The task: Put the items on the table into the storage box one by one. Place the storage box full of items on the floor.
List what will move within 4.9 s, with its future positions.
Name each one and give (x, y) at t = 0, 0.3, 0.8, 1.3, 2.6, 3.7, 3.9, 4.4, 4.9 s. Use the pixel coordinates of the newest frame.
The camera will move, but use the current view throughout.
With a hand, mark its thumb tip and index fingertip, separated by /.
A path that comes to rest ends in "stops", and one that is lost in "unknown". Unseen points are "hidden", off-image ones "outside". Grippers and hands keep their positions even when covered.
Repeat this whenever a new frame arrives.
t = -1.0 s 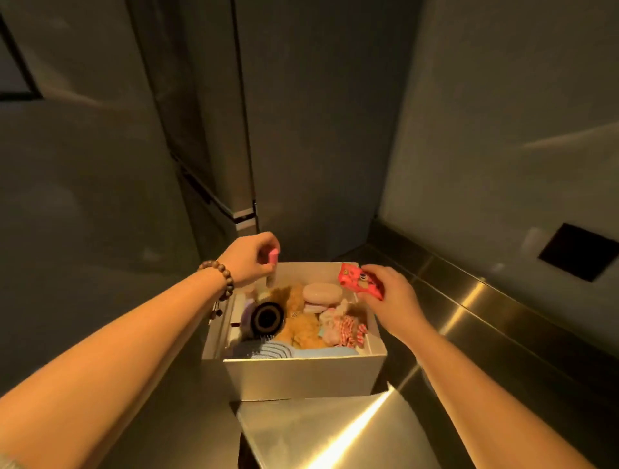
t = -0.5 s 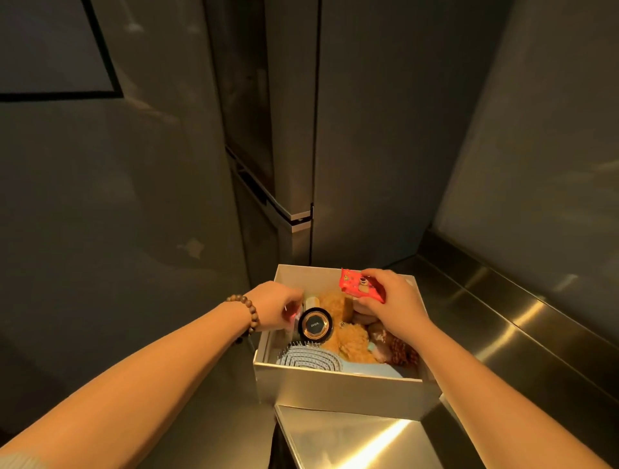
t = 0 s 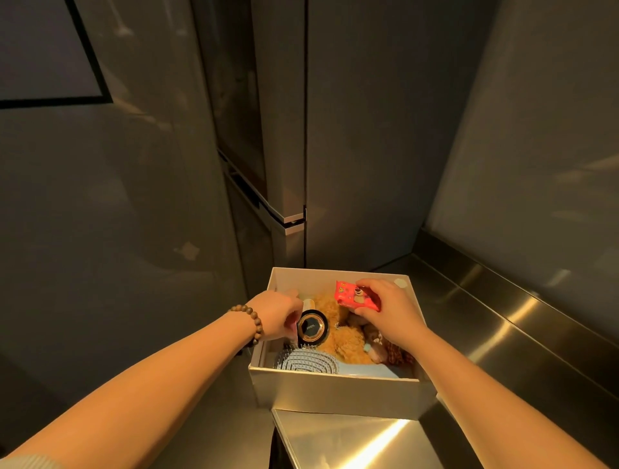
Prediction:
white storage box: (339, 341) (339, 341) (339, 341) (339, 341) (339, 341) (349, 352) (347, 369) (337, 407) (182, 412)
red wipes packet: (357, 296) (357, 297) (363, 295) (362, 300) (363, 328) (132, 380) stops
small pink-capped tube: (291, 325) (289, 326) (115, 397) stops
left hand: (298, 329)/(298, 317) (293, 324)/(294, 317) (303, 314)/(309, 272) (360, 309)/(361, 284) (353, 330)/(354, 292) (298, 329)/(276, 289) (299, 355)/(271, 306) (277, 407)/(248, 348) (99, 443)/(64, 378)
right hand: (353, 305)/(355, 280) (354, 306)/(355, 281) (358, 304)/(359, 277) (359, 309)/(354, 282) (369, 328)/(367, 294) (391, 330)/(413, 296) (396, 354)/(415, 315) (391, 398)/(414, 351) (232, 388)/(248, 330)

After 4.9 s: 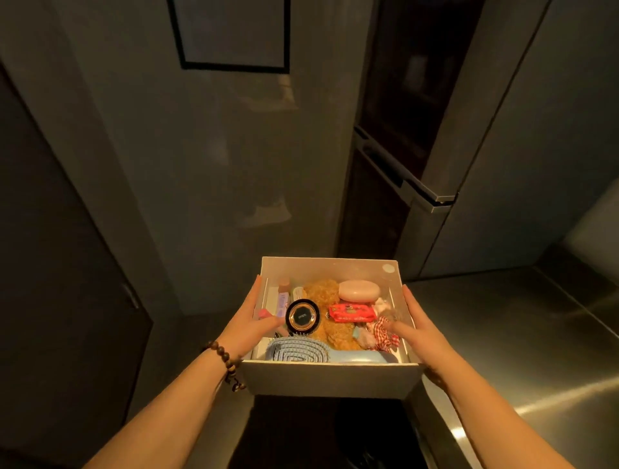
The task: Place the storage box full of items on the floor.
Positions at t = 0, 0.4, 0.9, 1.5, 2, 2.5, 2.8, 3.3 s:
white storage box: (331, 327) (235, 287) (231, 260) (244, 287) (247, 317) stops
left hand: (296, 321)/(276, 271) (194, 292)/(178, 246) (200, 265)/(183, 238) (224, 288)/(214, 273) (231, 314)/(222, 304) (229, 315)/(221, 306) (234, 334)/(215, 316) (234, 329)/(220, 315)
right hand: (383, 320)/(398, 280) (281, 283)/(298, 249) (264, 255)/(274, 231) (265, 287)/(272, 270) (265, 318)/(271, 303) (257, 315)/(267, 303) (253, 329)/(269, 311) (254, 325)/(271, 310)

